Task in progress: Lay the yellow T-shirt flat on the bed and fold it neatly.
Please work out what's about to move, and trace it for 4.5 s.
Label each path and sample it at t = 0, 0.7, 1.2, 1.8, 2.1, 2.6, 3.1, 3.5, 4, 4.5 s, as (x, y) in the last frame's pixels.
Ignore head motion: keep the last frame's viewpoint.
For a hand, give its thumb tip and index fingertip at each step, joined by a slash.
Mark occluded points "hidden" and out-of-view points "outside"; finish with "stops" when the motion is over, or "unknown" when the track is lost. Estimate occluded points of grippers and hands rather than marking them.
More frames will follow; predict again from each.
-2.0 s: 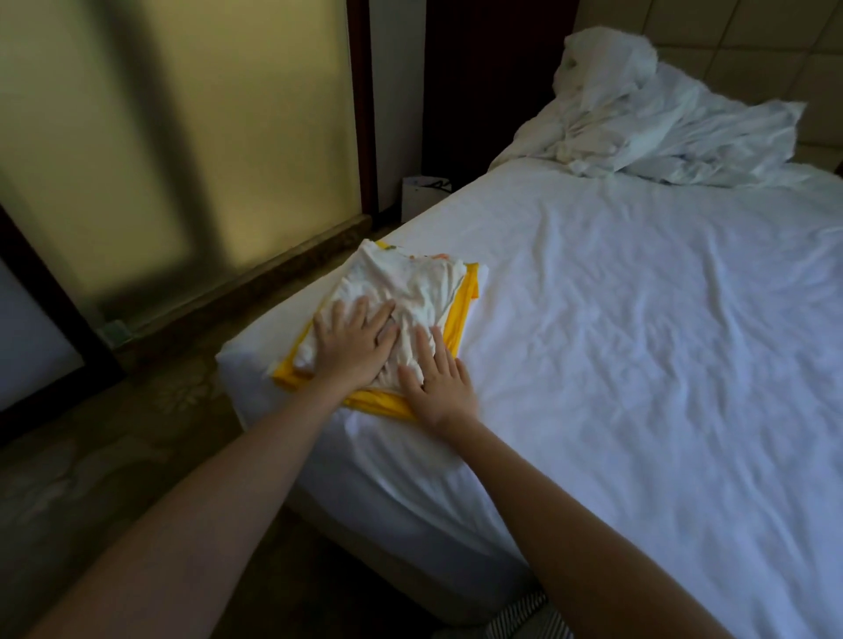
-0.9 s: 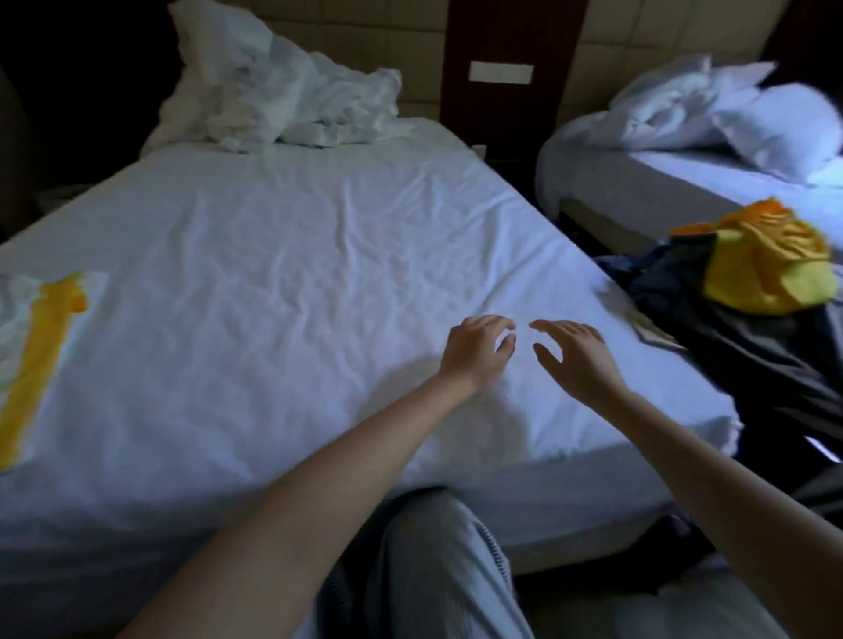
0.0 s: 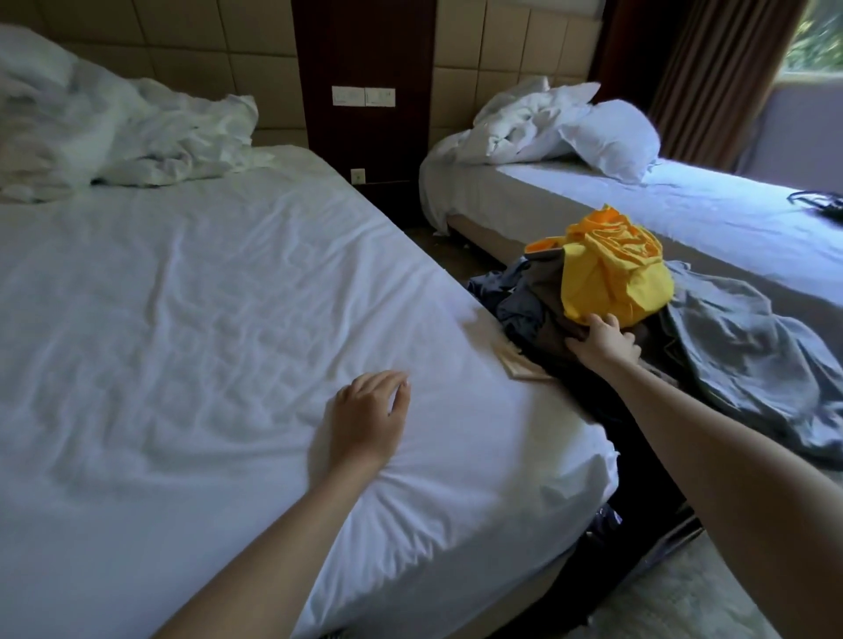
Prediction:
yellow T-shirt: (613, 267) (613, 267) (595, 261) (539, 351) (400, 386) (268, 427) (300, 441) (254, 514) (251, 522) (309, 573)
left hand: (402, 382)/(403, 384) (403, 385)/(403, 391) (402, 386)/(403, 390) (417, 369)/(419, 378) (233, 377)/(245, 373) (156, 430)/(154, 370) (278, 443)/(282, 431) (248, 498)/(246, 446) (174, 444)/(161, 406) (184, 606)/(202, 538)
right hand: (570, 336)/(587, 321) (571, 318)/(577, 314) (544, 318)/(545, 323) (404, 450)/(398, 446) (436, 405)/(432, 378) (340, 443)/(356, 465) (383, 516)/(382, 439) (366, 506)/(372, 456) (301, 433)/(304, 385) (398, 423)/(426, 403)

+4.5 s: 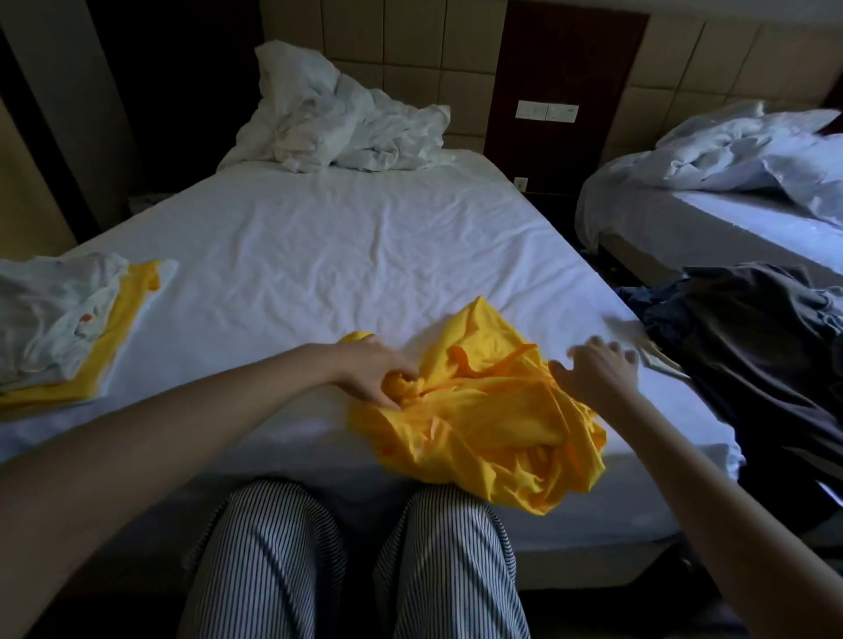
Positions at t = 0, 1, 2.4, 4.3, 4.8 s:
yellow T-shirt: (485, 411) (465, 432) (388, 369) (407, 255) (397, 224)
left hand: (404, 409)/(410, 384) (427, 311)/(430, 310) (269, 193)/(236, 192) (300, 119)/(298, 124) (270, 124)/(259, 129)
right hand: (552, 355)/(573, 353) (531, 388)/(560, 414) (467, 211)/(466, 218) (570, 135)/(554, 144) (555, 141)/(555, 147)

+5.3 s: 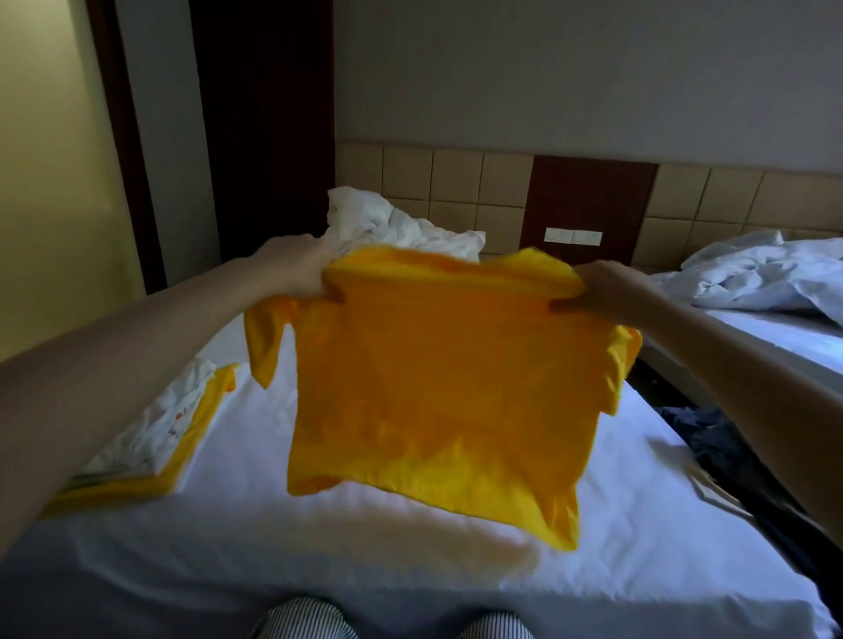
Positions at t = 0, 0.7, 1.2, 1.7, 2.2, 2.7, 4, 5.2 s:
yellow T-shirt: (441, 385) (439, 420) (417, 349) (411, 359) (412, 368) (411, 401) (414, 433) (412, 434)
left hand: (350, 296)/(336, 290) (347, 376)/(336, 370) (345, 285)/(345, 291) (377, 400)/(361, 390) (356, 399)/(351, 403) (320, 473)/(338, 454) (307, 430)/(299, 426) (241, 440)/(228, 443)
right hand: (547, 309)/(557, 291) (535, 398)/(541, 391) (504, 292)/(501, 294) (463, 408)/(469, 394) (483, 415)/(479, 412) (514, 445)/(509, 436) (312, 518)/(311, 507) (298, 546)/(304, 508)

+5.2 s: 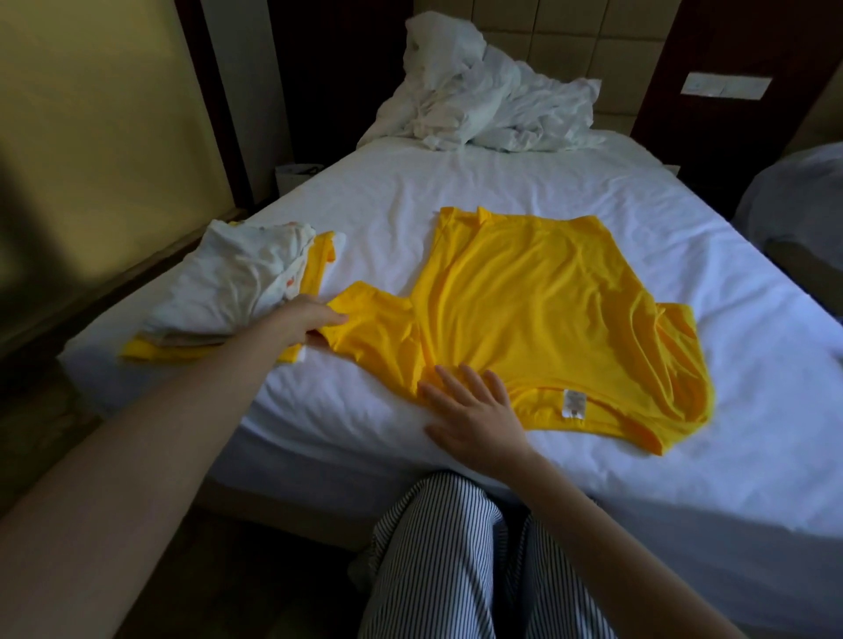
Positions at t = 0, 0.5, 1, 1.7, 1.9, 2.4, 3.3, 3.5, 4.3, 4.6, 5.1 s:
yellow T-shirt: (533, 323) (557, 324) (545, 322) (553, 318) (553, 318) (529, 322) (529, 323) (533, 323) (542, 327) (542, 327) (555, 348)
left hand: (351, 313)/(336, 314) (466, 254)/(468, 267) (461, 331)/(464, 311) (588, 349)/(578, 338) (703, 331)/(676, 345) (686, 327)/(666, 312) (536, 321)/(523, 291) (521, 319)/(517, 297) (525, 430)/(522, 374) (466, 421)/(471, 389) (458, 361)/(455, 377)
right hand: (426, 426)/(426, 388) (428, 443)/(422, 408) (433, 453)/(426, 414) (650, 403)/(644, 377) (655, 406)/(645, 384) (670, 409)/(712, 379) (642, 412)/(633, 398) (643, 411)/(640, 398) (622, 443)/(616, 393) (636, 449)/(624, 398) (692, 395)/(685, 425)

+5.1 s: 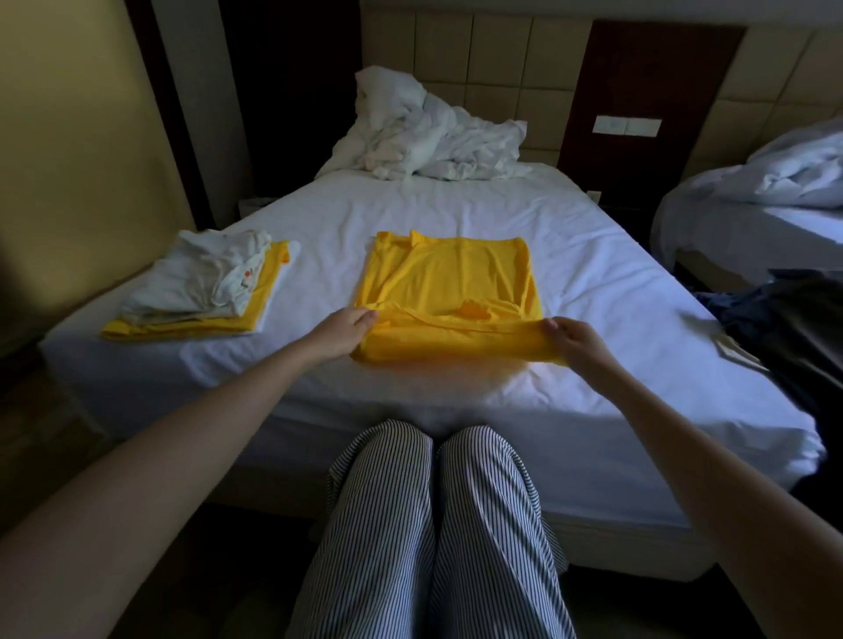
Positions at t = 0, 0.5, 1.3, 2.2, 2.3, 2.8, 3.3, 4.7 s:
yellow T-shirt: (452, 300) (448, 334) (444, 339) (449, 356) (450, 356) (447, 338) (441, 317) (447, 313)
left hand: (378, 310)/(379, 327) (385, 283)/(383, 291) (393, 274)/(385, 289) (358, 265)/(356, 266) (357, 260)/(357, 259) (353, 270)/(342, 264) (328, 304)/(325, 311) (342, 321)/(332, 342)
right hand: (543, 322)/(540, 344) (531, 293)/(524, 282) (490, 282)/(495, 289) (538, 272)/(540, 269) (538, 272)/(539, 269) (541, 283)/(554, 276) (554, 320)/(554, 314) (548, 346)/(555, 362)

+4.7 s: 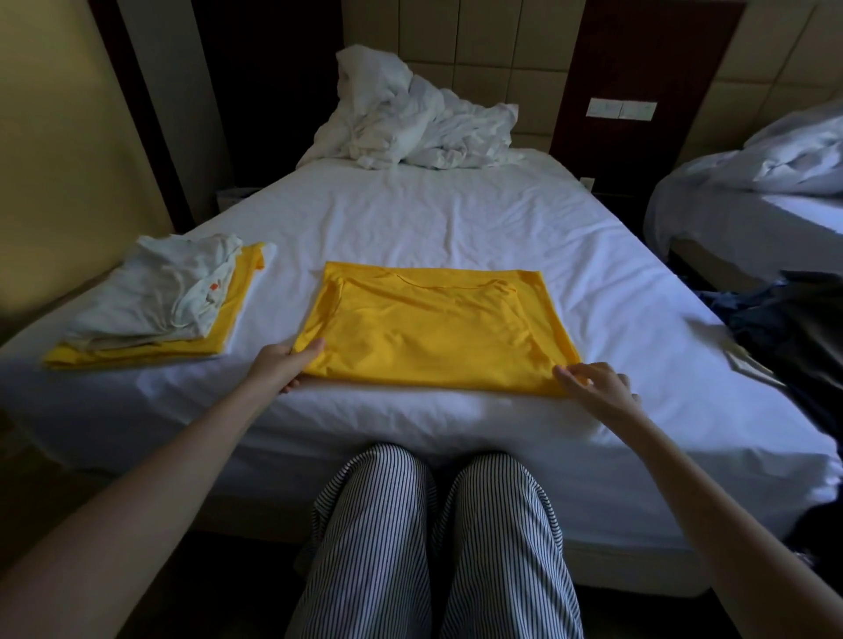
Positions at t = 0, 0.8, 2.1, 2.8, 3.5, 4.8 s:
yellow T-shirt: (437, 329) (478, 332) (505, 342) (505, 344) (508, 336) (420, 378)
left hand: (321, 341)/(310, 364) (425, 295)/(416, 284) (487, 284)/(489, 287) (521, 316)/(523, 302) (475, 312)/(452, 299) (389, 349)/(382, 309)
right hand: (549, 366)/(556, 382) (561, 387)/(552, 363) (542, 370)/(535, 355) (537, 374)/(534, 355) (541, 304)/(553, 298) (431, 354)/(467, 325)

